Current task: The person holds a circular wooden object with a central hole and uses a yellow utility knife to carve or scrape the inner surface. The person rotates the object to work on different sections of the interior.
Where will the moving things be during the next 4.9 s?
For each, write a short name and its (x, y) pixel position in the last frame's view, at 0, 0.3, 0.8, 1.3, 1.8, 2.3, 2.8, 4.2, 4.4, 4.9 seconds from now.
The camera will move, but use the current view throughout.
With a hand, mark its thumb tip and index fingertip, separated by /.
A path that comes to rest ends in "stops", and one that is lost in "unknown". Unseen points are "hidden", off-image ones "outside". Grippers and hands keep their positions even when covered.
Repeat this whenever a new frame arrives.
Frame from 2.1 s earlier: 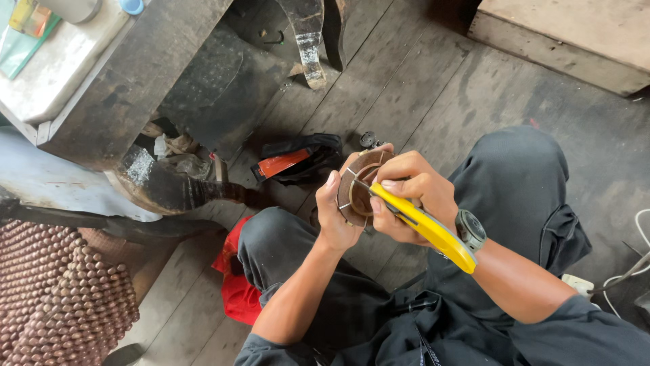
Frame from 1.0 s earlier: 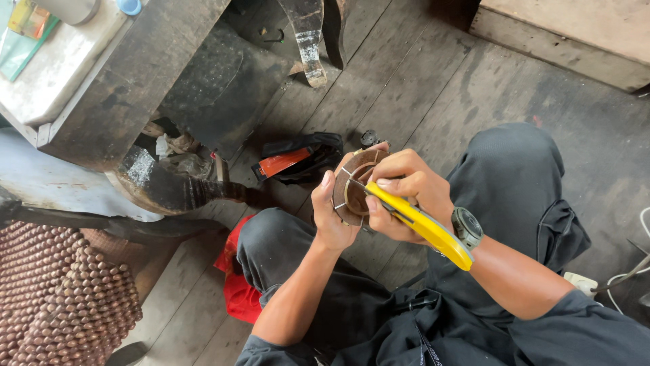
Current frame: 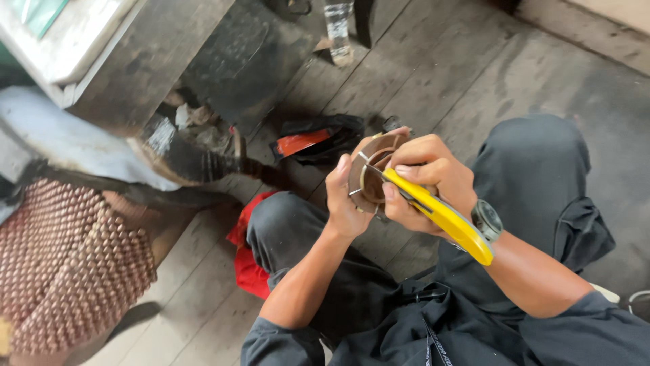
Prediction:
brown ring-shaped disc with metal inner rim: (380, 173) (373, 175) (373, 173) (373, 175) (371, 175) (371, 174) (371, 174) (365, 176) stops
yellow utility knife: (439, 212) (428, 217) (428, 216) (427, 216) (428, 213) (426, 211) (426, 210) (421, 212) stops
left hand: (342, 156)/(396, 128) (331, 158)/(388, 129) (332, 158)/(387, 130) (331, 159)/(388, 130) (329, 157)/(388, 129) (330, 156)/(387, 130) (332, 157)/(387, 132) (341, 153)/(389, 129) (339, 153)/(391, 133) (329, 153)/(385, 142)
right hand: (384, 183)/(395, 168) (374, 188)/(386, 176) (371, 187)/(381, 177) (373, 184)/(383, 172) (377, 187)/(386, 177) (370, 184)/(383, 171) (372, 183)/(385, 168) (371, 190)/(378, 175) (366, 196)/(371, 175) (371, 193)/(384, 181)

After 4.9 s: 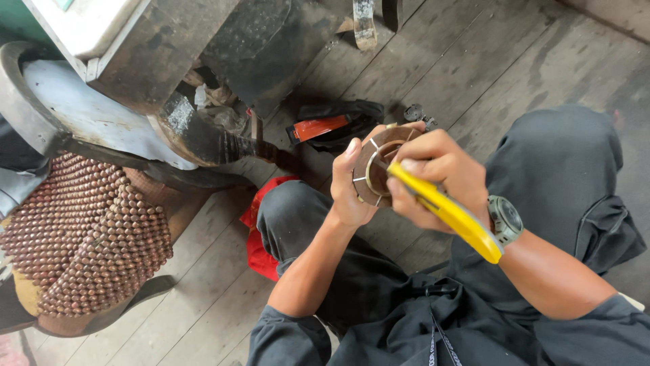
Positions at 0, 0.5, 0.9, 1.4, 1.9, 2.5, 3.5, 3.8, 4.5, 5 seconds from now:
brown ring-shaped disc with metal inner rim: (388, 167) (389, 168) (388, 171) (367, 161) (367, 144) (375, 148) (324, 154) (320, 161) (318, 165) (316, 167)
yellow utility knife: (445, 209) (452, 216) (553, 181) (522, 156) (514, 147) (488, 141) (450, 205) (439, 213) (431, 226) (427, 229)
left hand: (353, 139)/(413, 130) (353, 143)/(416, 127) (340, 141)/(413, 117) (320, 142)/(397, 109) (417, 167)/(337, 107) (420, 182)/(337, 121) (269, 184)/(299, 117) (267, 190)/(294, 122) (267, 193)/(291, 135) (269, 196)/(291, 138)
right hand: (396, 184)/(412, 171) (389, 196)/(399, 181) (509, 155)/(533, 143) (476, 122)/(505, 112) (463, 109)/(475, 95) (416, 129)/(415, 130) (390, 192)/(398, 168) (381, 196)/(399, 184) (378, 198)/(390, 194) (379, 197)/(381, 193)

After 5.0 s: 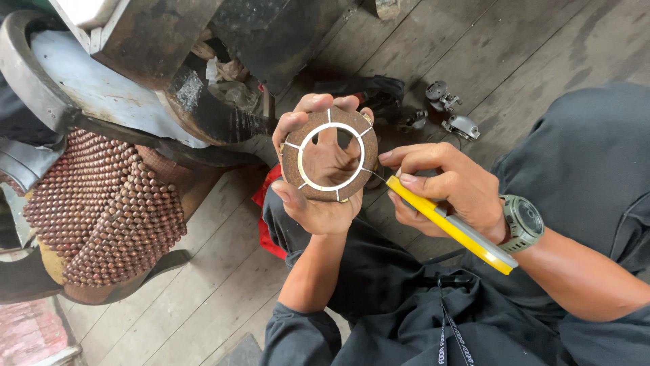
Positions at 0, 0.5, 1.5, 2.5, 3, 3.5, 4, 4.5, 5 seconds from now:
brown ring-shaped disc with metal inner rim: (329, 155) (329, 158) (333, 161) (335, 162) (328, 164) (328, 165) (331, 165) stops
yellow utility knife: (449, 223) (452, 220) (454, 223) (457, 224) (455, 227) (454, 227) (461, 228) stops
left hand: (277, 186)/(302, 122) (272, 185)/(304, 125) (279, 190)/(309, 129) (286, 196)/(310, 131) (276, 200)/(299, 129) (276, 204)/(300, 132) (279, 203)/(300, 132) (281, 200)/(303, 132) (284, 202)/(307, 134)
right hand: (396, 185)/(400, 181) (399, 186)/(403, 182) (392, 183)/(404, 185) (393, 183)/(404, 183) (392, 186)/(404, 179) (410, 192)/(381, 174) (392, 188)/(413, 193) (391, 185)/(408, 190) (394, 186)/(405, 189)

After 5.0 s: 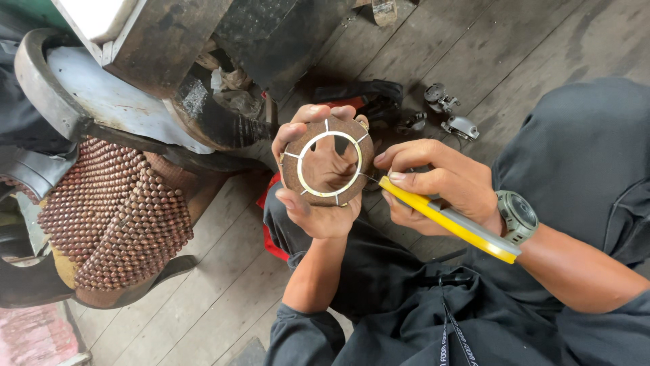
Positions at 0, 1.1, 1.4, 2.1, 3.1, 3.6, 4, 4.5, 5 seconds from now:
yellow utility knife: (448, 218) (450, 219) (450, 219) (451, 219) (450, 220) (454, 219) (455, 222) (453, 221) (521, 174)
right hand: (386, 180)/(395, 182) (385, 183)/(400, 186) (386, 184)/(404, 189) (387, 182)/(397, 184) (386, 177)/(403, 188) (388, 180)/(404, 187) (389, 182)/(405, 189) (387, 185)/(403, 189) (454, 156)/(469, 142)

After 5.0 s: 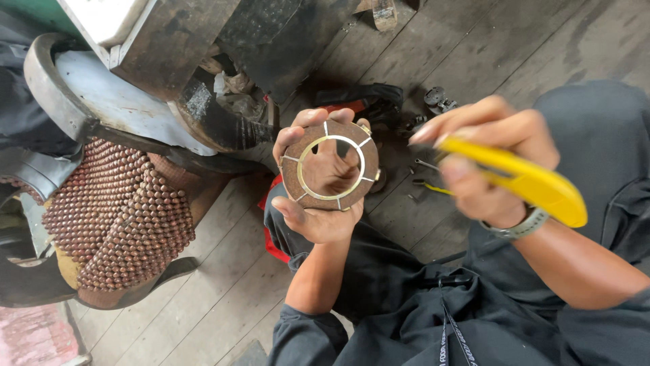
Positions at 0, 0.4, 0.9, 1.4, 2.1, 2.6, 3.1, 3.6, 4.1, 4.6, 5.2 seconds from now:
brown ring-shaped disc with metal inner rim: (330, 166) (331, 170) (323, 169) (326, 163) (345, 151) (371, 138) (382, 139) (389, 141) (391, 143) (392, 151) (394, 152)
yellow utility knife: (513, 173) (538, 147) (460, 217) (455, 211) (515, 138) (499, 185) (480, 159) (500, 150) (495, 158) (477, 158) (473, 166)
left hand: (276, 202)/(297, 135) (276, 207)/(305, 139) (278, 214)/(295, 142) (280, 204)/(298, 134) (272, 179)/(315, 113) (301, 134)/(366, 79) (334, 124)/(385, 73) (348, 124)/(404, 78) (338, 113)/(414, 79) (352, 122)/(416, 87) (353, 126)/(419, 88)
right hand: (449, 156)/(462, 142) (477, 120)/(503, 106) (395, 194)/(406, 184) (390, 185)/(402, 181) (470, 107)/(458, 87) (427, 174)/(415, 147) (405, 171)/(413, 148) (433, 151)/(444, 128) (438, 153)/(451, 131) (423, 156)/(435, 138) (421, 163)/(435, 142)

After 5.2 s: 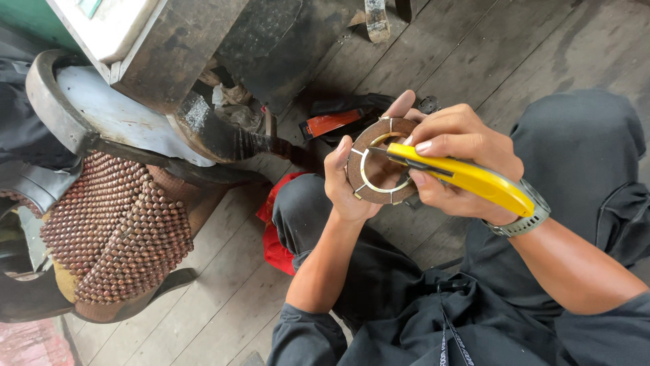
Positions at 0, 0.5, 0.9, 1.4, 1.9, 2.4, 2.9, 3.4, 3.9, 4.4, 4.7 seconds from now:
yellow utility knife: (461, 174) (456, 185) (452, 190) (452, 191) (448, 200) (454, 198) (454, 205) (455, 206) (454, 207) (452, 207) (451, 215)
left hand: (346, 136)/(410, 99) (345, 136)/(410, 100) (345, 138)/(410, 101) (344, 138)/(410, 102) (344, 142)/(412, 104) (345, 143)/(412, 104) (354, 141)/(421, 106) stops
right hand: (411, 172)/(424, 152) (410, 178)/(420, 159) (410, 181)/(415, 164) (407, 179)/(420, 164) (407, 188)/(424, 176) (413, 189)/(420, 170) (404, 181)/(418, 168) (405, 183)/(421, 169) (405, 183)/(419, 171) (404, 182)/(416, 172) (398, 192)/(407, 180)

